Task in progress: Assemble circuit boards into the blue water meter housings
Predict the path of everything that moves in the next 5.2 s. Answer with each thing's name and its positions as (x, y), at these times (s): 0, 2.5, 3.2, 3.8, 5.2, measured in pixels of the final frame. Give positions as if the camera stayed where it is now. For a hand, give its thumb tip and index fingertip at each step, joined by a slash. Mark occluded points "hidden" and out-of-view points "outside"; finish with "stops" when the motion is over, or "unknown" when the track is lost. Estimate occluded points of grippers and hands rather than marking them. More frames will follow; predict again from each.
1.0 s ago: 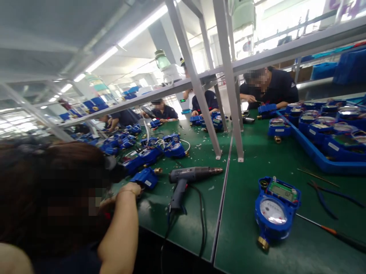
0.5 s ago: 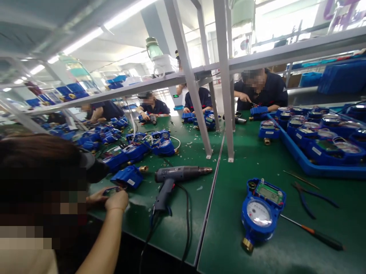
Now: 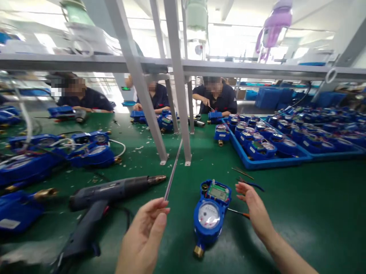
blue water meter with green circuit board: (210, 213) (222, 219) (219, 212) (217, 212) (214, 226)
right hand: (248, 191)/(239, 184) (222, 231)/(227, 203) (214, 251)/(225, 195) (216, 245)/(227, 194) (221, 256)/(226, 198)

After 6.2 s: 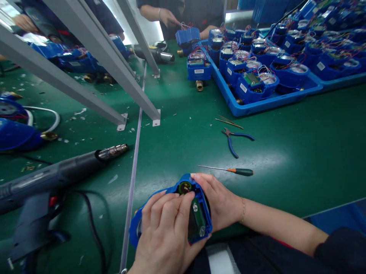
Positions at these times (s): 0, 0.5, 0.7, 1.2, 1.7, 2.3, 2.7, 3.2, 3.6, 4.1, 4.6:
blue water meter with green circuit board: (183, 209) (186, 205) (186, 204) (188, 201) (179, 198) (185, 203) (186, 203) (187, 202) (182, 201) stops
screwdriver with orange and dark green handle: (229, 170) (229, 170) (229, 170) (229, 170) (229, 170) (233, 175) (276, 204) (269, 231) (247, 233) (209, 271) (254, 259)
left hand: (201, 217)/(192, 196) (192, 225)/(193, 189) (188, 226)/(192, 186) (188, 223)/(194, 187) (180, 230)/(174, 178) (189, 227)/(171, 184) (199, 231)/(179, 176) (193, 216)/(182, 175) (190, 215)/(182, 183) (192, 217)/(184, 188) (191, 213)/(181, 187)
right hand: (197, 234)/(196, 178) (196, 235)/(196, 173) (193, 237)/(196, 172) (192, 234)/(196, 169) (193, 233)/(199, 168) (240, 186)/(237, 173) (292, 212)/(282, 208) (285, 241)/(271, 225) (280, 244)/(289, 261) unknown

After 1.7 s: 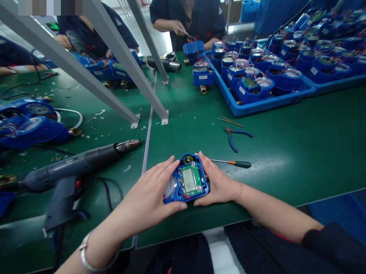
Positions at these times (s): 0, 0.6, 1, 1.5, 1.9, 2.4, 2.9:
screwdriver with orange and dark green handle: (230, 162) (232, 167) (265, 183) (252, 191) (235, 189) (203, 196) (237, 205)
left hand: (183, 205)/(179, 163) (191, 203)/(177, 168) (199, 205)/(183, 160) (194, 193)/(186, 159) (192, 192)/(186, 164) (193, 193)/(187, 168) (193, 190)/(185, 168)
right hand: (194, 211)/(201, 155) (237, 176)/(235, 166) (277, 188)/(271, 188) (263, 197)/(255, 191) (257, 198)/(262, 207) (197, 207)/(249, 245) (263, 224)/(268, 239)

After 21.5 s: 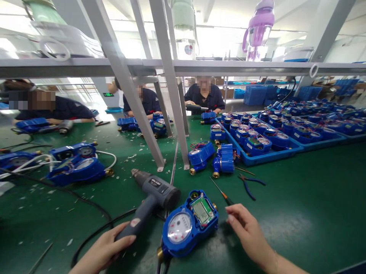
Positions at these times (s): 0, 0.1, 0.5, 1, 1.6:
blue water meter with green circuit board: (189, 223) (189, 223) (189, 223) (198, 235) (221, 242)
right hand: (230, 218)/(224, 212) (234, 211)/(229, 207) (241, 216)/(240, 208) unknown

